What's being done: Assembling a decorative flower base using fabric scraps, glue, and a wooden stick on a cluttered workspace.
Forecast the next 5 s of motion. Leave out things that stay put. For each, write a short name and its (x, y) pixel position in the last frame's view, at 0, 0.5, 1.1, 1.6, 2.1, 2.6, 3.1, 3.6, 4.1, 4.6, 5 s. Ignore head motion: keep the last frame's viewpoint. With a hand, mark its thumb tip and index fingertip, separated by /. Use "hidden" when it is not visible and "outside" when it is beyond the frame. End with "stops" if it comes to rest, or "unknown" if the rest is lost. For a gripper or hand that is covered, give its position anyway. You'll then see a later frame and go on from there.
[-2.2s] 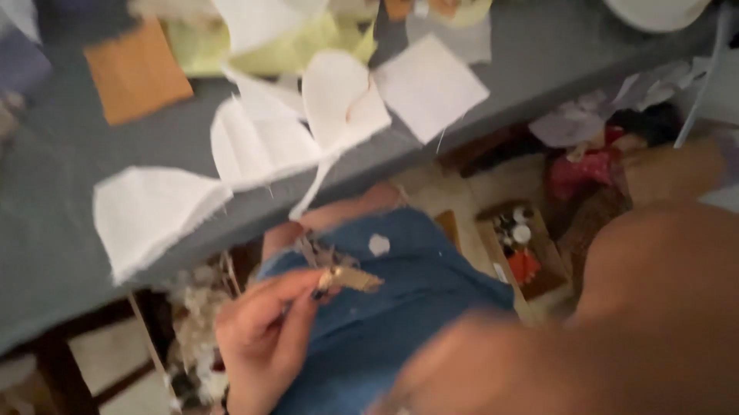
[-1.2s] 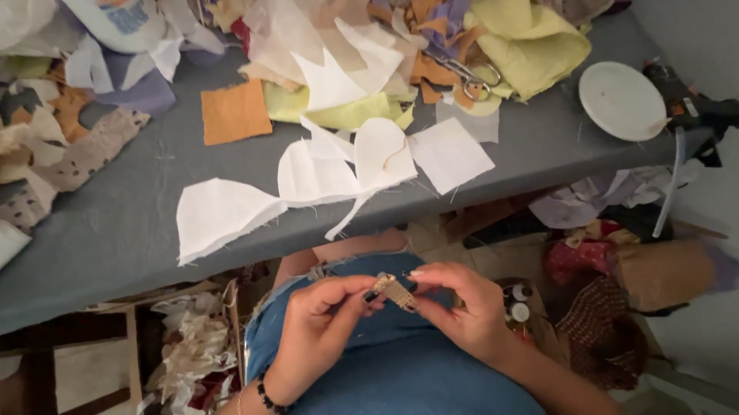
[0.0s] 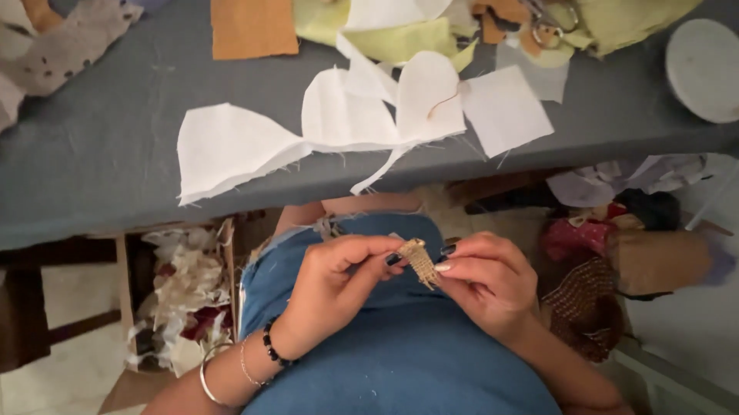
left hand: (385, 257)/(404, 245) (393, 266)/(413, 254) (388, 270)/(403, 255) (384, 276)/(401, 263) (400, 270)/(398, 271) (399, 267)/(394, 273) (399, 272)/(401, 270) (395, 273)/(406, 262) (396, 267)/(414, 258) (400, 262)/(415, 251) (398, 257)/(411, 249)
right hand: (434, 274)/(445, 268) (431, 275)/(437, 271) (417, 264)/(423, 257) (419, 268)/(423, 263) (415, 265)/(424, 268) (416, 276)/(415, 268) (416, 268)/(411, 258) (420, 268)/(416, 258) (426, 265)/(420, 243) (428, 271)/(422, 236) (447, 274)/(452, 268)

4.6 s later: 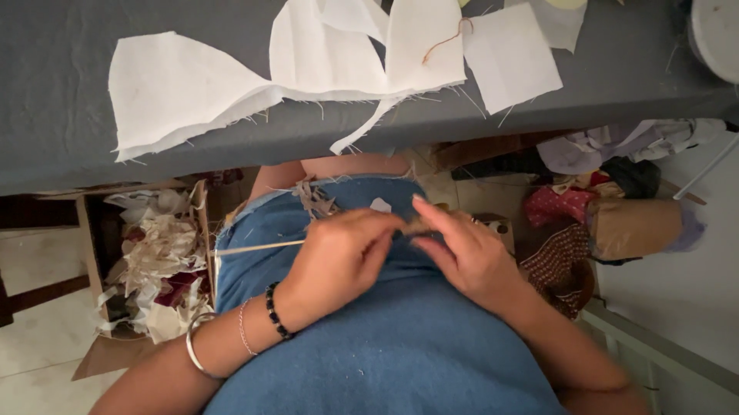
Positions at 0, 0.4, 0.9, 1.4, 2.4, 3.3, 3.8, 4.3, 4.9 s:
wooden stick with burlap tip: (411, 228) (407, 221) (411, 223) (415, 227) (490, 195) (666, 148) (698, 120) outside outside
left hand: (387, 231)/(403, 220) (385, 226)/(399, 218) (391, 229)/(405, 221) (399, 228)/(413, 221) (488, 194)/(490, 188) (633, 152)/(649, 145) (666, 127)/(680, 120) (712, 149)/(724, 143) (707, 155)/(725, 151)
right hand: (416, 241)/(411, 203) (436, 244)/(442, 238) (411, 241)/(416, 209) (417, 230)/(418, 218) (484, 209)/(495, 199) outside outside outside (722, 235)/outside

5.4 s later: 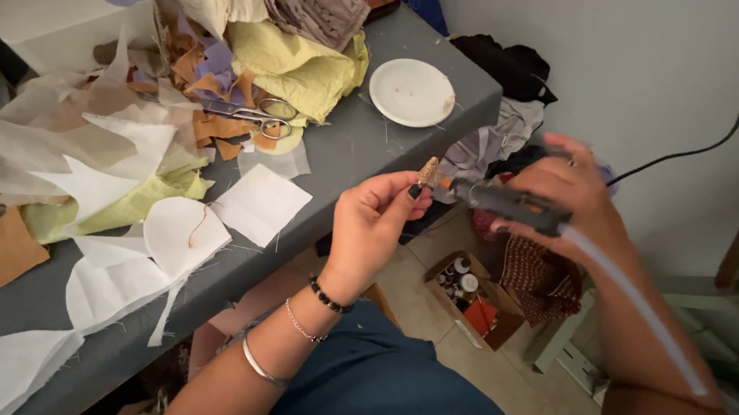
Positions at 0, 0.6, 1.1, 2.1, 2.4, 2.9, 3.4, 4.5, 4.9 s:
wooden stick with burlap tip: (427, 174) (403, 195) (335, 265) (285, 310) (290, 303) (283, 305) (298, 320) (305, 332) (307, 338)
black hot glue gun: (510, 204) (501, 83) (467, 67) (440, 80) stops
left hand: (413, 191)/(422, 179) (380, 211)/(395, 199) (305, 282)/(323, 262) (258, 330)/(271, 313) (265, 325)/(270, 305) (257, 333)/(272, 308) (279, 336)/(283, 325) (295, 343)/(296, 331) (299, 348)/(298, 340)
right hand: (492, 228)/(507, 190) (508, 116)/(505, 85) (494, 89)/(477, 42) (293, 310)/(294, 287) (293, 307)/(301, 281) (285, 310)/(290, 300) (315, 315)/(311, 311) (316, 343)/(312, 316) (314, 343)/(316, 332)

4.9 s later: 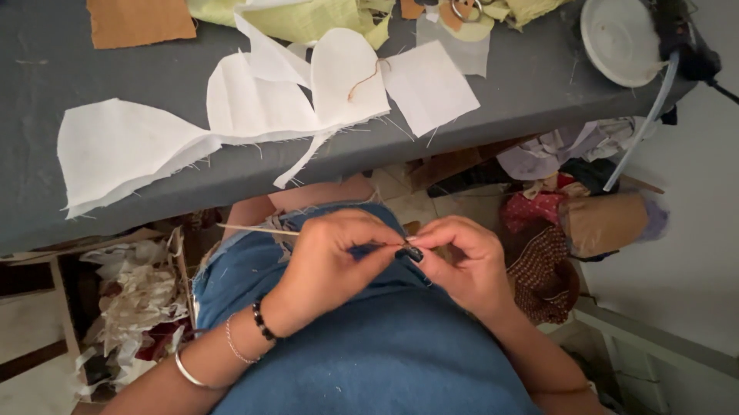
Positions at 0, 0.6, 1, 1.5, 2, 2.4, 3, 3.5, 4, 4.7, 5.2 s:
wooden stick with burlap tip: (408, 243) (397, 260) (393, 258) (392, 254) (397, 253) (390, 251) (386, 257) (389, 252) (387, 256) (390, 257) (387, 249)
left hand: (400, 249)/(404, 242) (385, 261)/(392, 250) (384, 261)/(387, 254) (378, 254)/(389, 251) (380, 254)/(386, 253) (375, 253)/(385, 251) (380, 262)/(380, 257) (375, 251)/(379, 249) (380, 263)/(382, 261) (384, 270)/(387, 262) (368, 246)/(376, 247)
right hand: (408, 251)/(412, 241) (406, 260)/(402, 255) (402, 260)/(395, 254) (396, 258)/(399, 245) (408, 242)/(401, 246) (394, 253)/(393, 236) (393, 253)/(390, 266) (390, 272)/(385, 232) (394, 261)/(383, 257) (401, 251)/(401, 289) (388, 265)/(389, 222)

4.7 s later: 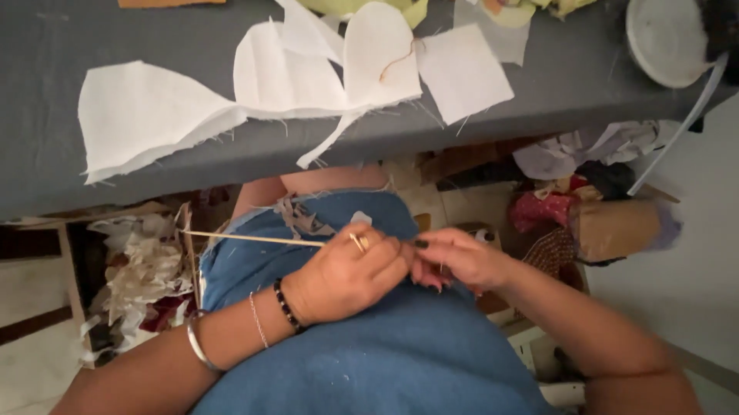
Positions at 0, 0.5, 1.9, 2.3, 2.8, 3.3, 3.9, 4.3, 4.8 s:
wooden stick with burlap tip: (410, 248) (409, 239) (399, 249) (412, 244) (353, 169) (359, 169) (339, 205) (346, 218) (294, 243)
left hand: (407, 260)/(410, 252) (391, 235)/(400, 237) (400, 259)/(393, 259) (396, 256)/(402, 250) (348, 190)/(359, 180) (333, 199)/(362, 161) (357, 233)/(352, 215) (365, 274)/(361, 201) (285, 258)/(308, 250)
right hand: (419, 242)/(417, 281) (407, 256)/(411, 212) (408, 249)/(411, 271) (443, 222)/(414, 278) (346, 232)/(352, 200) (346, 228)/(351, 227) (342, 235)/(351, 231) (349, 242)/(353, 236) (347, 254)/(347, 240)

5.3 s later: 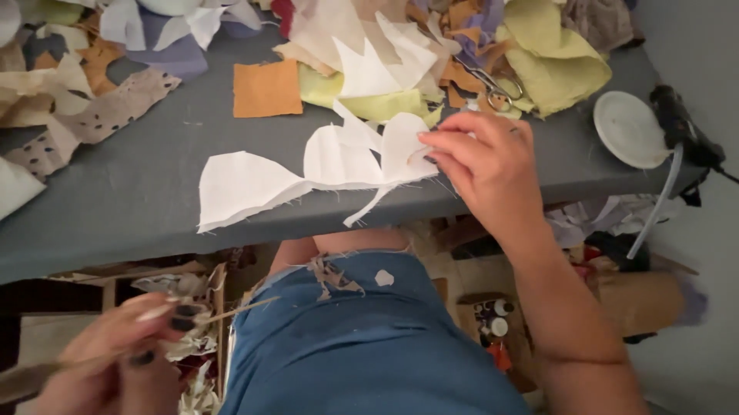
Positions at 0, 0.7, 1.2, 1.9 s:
wooden stick with burlap tip: (185, 323) (360, 266) (357, 261) (364, 255)
short piece of brown twine: (418, 149) (398, 254) (400, 244) (396, 246)
left hand: (136, 336)/(168, 307) (314, 279)/(350, 250) (310, 276)/(342, 248) (317, 281)/(351, 251)
right hand: (432, 153)/(428, 145) (413, 236)/(409, 237) (401, 243)/(400, 248) (392, 256)/(398, 223)

